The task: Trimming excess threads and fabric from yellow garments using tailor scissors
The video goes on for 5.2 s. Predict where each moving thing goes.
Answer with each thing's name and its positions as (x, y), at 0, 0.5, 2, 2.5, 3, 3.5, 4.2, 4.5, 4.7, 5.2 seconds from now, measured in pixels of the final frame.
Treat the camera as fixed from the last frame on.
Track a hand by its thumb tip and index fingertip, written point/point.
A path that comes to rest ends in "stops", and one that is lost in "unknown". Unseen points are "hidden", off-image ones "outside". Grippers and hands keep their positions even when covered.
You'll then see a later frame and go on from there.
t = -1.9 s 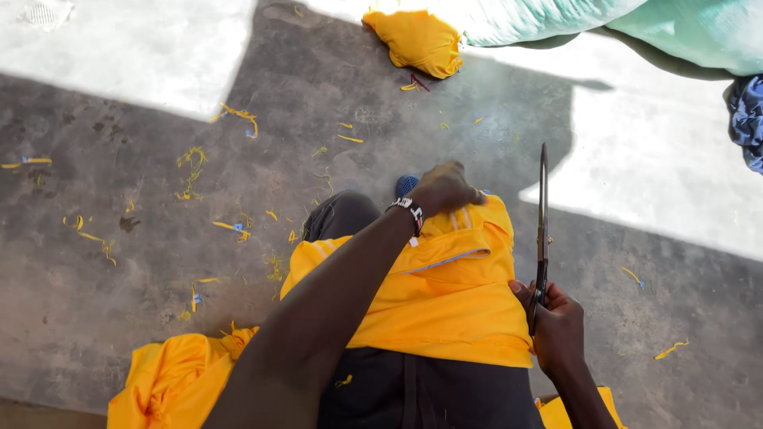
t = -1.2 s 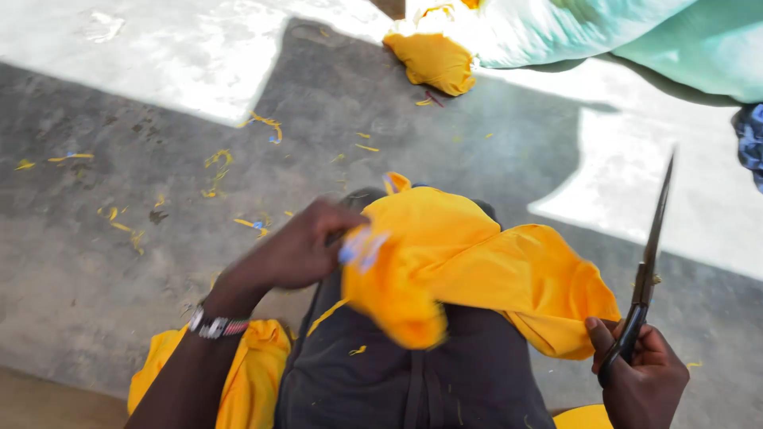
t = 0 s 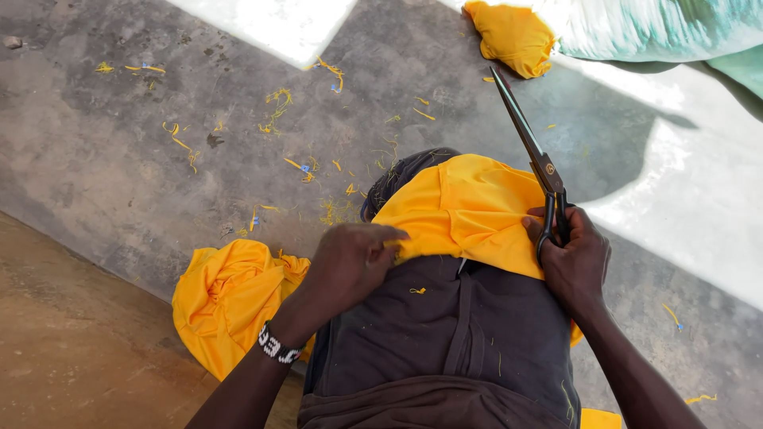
black-handled tailor scissors: (547, 172) (556, 169) (566, 169) (550, 166) (550, 175) (551, 240) (540, 261) (521, 259) (514, 254) (560, 244)
yellow shirt with blue stripes: (471, 214) (481, 215) (490, 223) (484, 219) (492, 219) (504, 221) (507, 224) (504, 225) (502, 223) (502, 217)
left hand: (390, 247)/(401, 234) (409, 232)/(410, 208) (403, 223)/(407, 220) (416, 245)/(418, 246) (411, 247)/(409, 235) (418, 246)/(416, 236) (406, 240)/(408, 241) (409, 243)/(407, 248) (408, 244)/(407, 248) (410, 250)/(412, 244)
right hand: (529, 220)/(540, 221) (532, 221)/(546, 226) (545, 223)/(564, 228) (532, 219)/(555, 222) (549, 237)/(576, 227) (581, 316)/(611, 294) (585, 332)/(628, 315) (564, 325)/(613, 300) (575, 324)/(607, 288) (600, 319)/(644, 297)

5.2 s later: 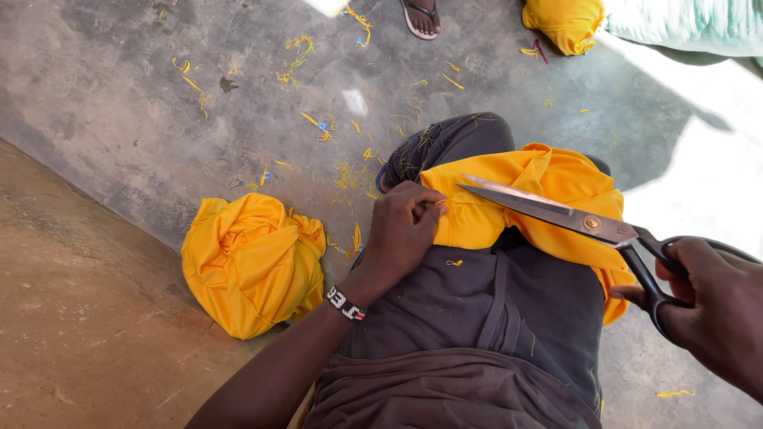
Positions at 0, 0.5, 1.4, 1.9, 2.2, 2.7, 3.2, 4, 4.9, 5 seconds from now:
black-handled tailor scissors: (591, 224) (577, 238) (610, 220) (595, 230) (583, 234) (568, 227) (551, 228) (519, 136) (509, 150) (512, 146)
yellow shirt with blue stripes: (531, 191) (531, 196) (537, 200) (541, 195) (538, 196) (538, 196) (537, 198) (553, 179) (557, 194) (558, 188)
left hand: (438, 209)/(441, 203) (434, 196)/(435, 193) (398, 174)/(383, 140) (446, 193)/(446, 197) (433, 191)/(439, 191) (437, 193)/(439, 192) (431, 197)/(434, 196) (453, 203)/(465, 158) (468, 198)/(478, 182) (468, 187)/(474, 180)
right hand: (621, 303)/(671, 286) (623, 320)/(661, 285) (628, 297)/(683, 292) (612, 306)/(670, 309) (607, 302)/(666, 290) (606, 298)/(653, 275) (613, 294)/(633, 261) (499, 217)/(521, 214) (489, 199)/(505, 201) (490, 200)/(507, 202)

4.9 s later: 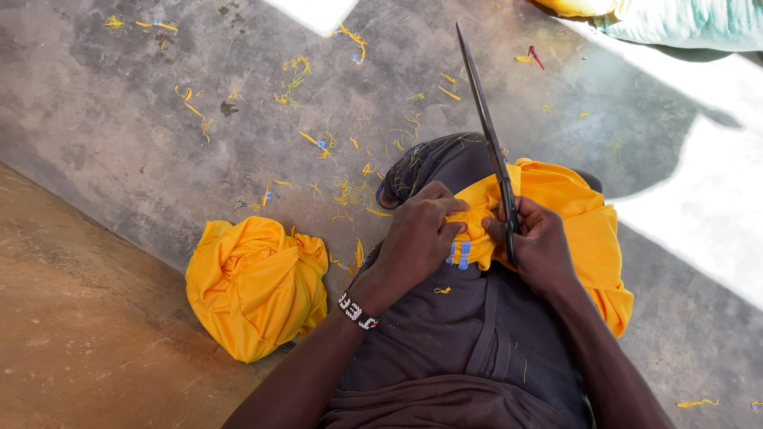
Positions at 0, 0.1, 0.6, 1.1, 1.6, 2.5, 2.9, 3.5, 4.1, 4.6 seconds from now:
black-handled tailor scissors: (502, 174) (505, 170) (499, 177) (495, 169) (497, 173) (497, 171) (571, 231) (577, 243) (575, 243) (571, 236)
yellow shirt with blue stripes: (554, 214) (556, 208) (553, 209) (553, 210) (555, 212) (554, 209) (539, 220) stops
left hand: (461, 226)/(470, 208) (460, 214)/(467, 207) (381, 174)/(380, 154) (439, 226)/(436, 215) (433, 202)/(438, 209) (437, 207)/(449, 215) (440, 207)/(443, 211) (439, 213)/(441, 213) (436, 205)/(439, 210) (429, 204)/(433, 205)
right hand: (483, 223)/(501, 225) (484, 224)/(502, 226) (479, 224)/(496, 228) (476, 222)/(492, 226) (479, 221)/(496, 225) (480, 220)/(497, 225) (586, 309)/(640, 303) (612, 326)/(664, 304) (614, 327)/(675, 300) (632, 311)/(665, 290)

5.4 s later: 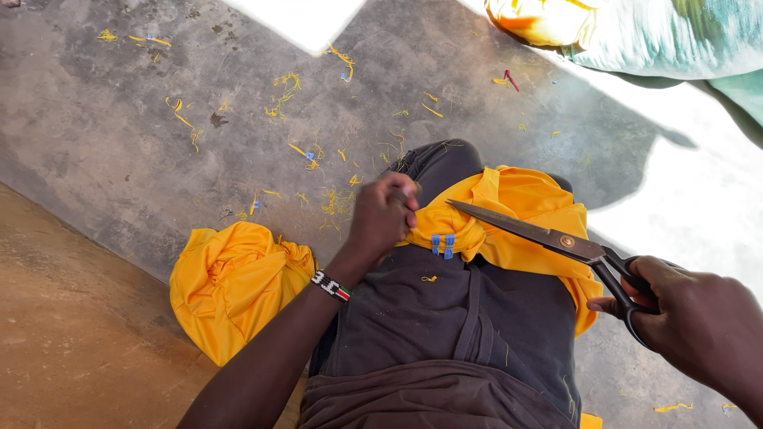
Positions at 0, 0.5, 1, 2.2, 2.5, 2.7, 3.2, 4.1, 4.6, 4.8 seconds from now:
black-handled tailor scissors: (566, 242) (487, 163) (507, 144) (536, 219) (525, 214) (529, 215) (523, 216) (540, 235) stops
yellow shirt with blue stripes: (513, 214) (537, 202) (538, 190) (522, 188) (527, 187) (531, 184) (525, 180) stops
left hand: (404, 196)/(411, 190) (446, 210)/(450, 196) (430, 164)/(439, 175) (487, 196)/(472, 135) (490, 198)/(473, 127) (490, 196)/(479, 142) (488, 201)/(478, 145) (492, 204)/(477, 136) (483, 203)/(477, 144) (484, 208)/(482, 148)
right hand: (600, 317)/(643, 304) (470, 226)/(485, 223) (470, 231)/(503, 226) (515, 296)/(556, 287) (503, 299)/(550, 286) (510, 297)/(556, 294) (502, 298)/(550, 292) (516, 319)/(565, 306) stops

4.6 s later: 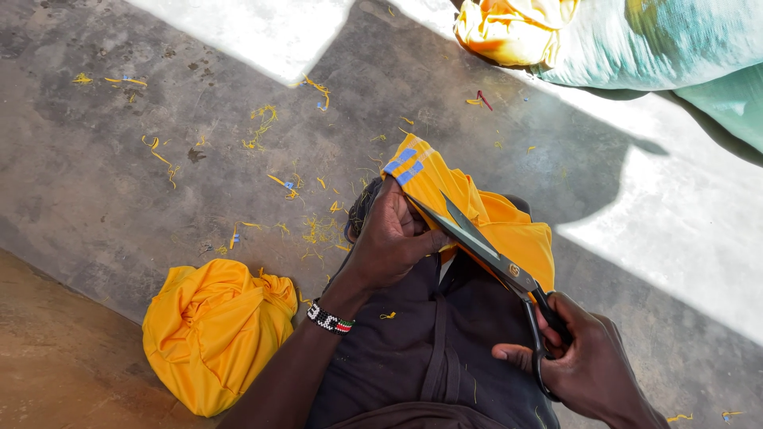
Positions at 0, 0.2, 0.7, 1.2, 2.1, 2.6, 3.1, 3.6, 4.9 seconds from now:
black-handled tailor scissors: (513, 271) (511, 270) (509, 267) (509, 276) (508, 284) (503, 283) (495, 277) (460, 390) (461, 376)
yellow shirt with blue stripes: (486, 218) (487, 219) (493, 221) (494, 223) (493, 229) (496, 234) (499, 236) (496, 248) (439, 271)
left hand: (446, 242)/(437, 182) (449, 246)/(443, 186) (456, 241)/(454, 197) (457, 255)/(449, 205) (454, 262)/(443, 222) (455, 279)/(445, 248) (448, 288)/(450, 257) (386, 234)/(392, 203) (455, 244)/(438, 255)
right hand: (495, 360)/(545, 344) (490, 358)/(541, 344) (497, 347)/(539, 349) (492, 364)/(539, 353) (497, 364)/(541, 366) (494, 367)/(530, 356) (486, 360)/(527, 349) outside (461, 375)/(443, 358)

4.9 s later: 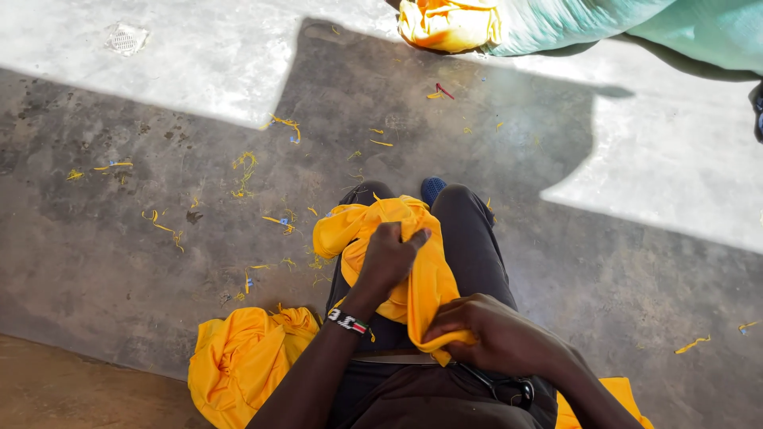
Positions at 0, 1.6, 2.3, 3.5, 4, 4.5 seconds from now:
yellow shirt with blue stripes: (411, 262) (434, 178) (508, 157) (445, 228) (451, 261) (428, 281)
left hand: (424, 233)/(412, 247) (621, 327)/(629, 327) (510, 291)/(527, 276) (302, 209)/(313, 176) (275, 281)/(269, 257) (415, 256)/(399, 225)
right hand: (447, 354)/(429, 343) (432, 187)/(413, 188) (585, 224)/(562, 219) (718, 186)/(675, 189) (613, 272)/(606, 271) (454, 270)/(444, 237)

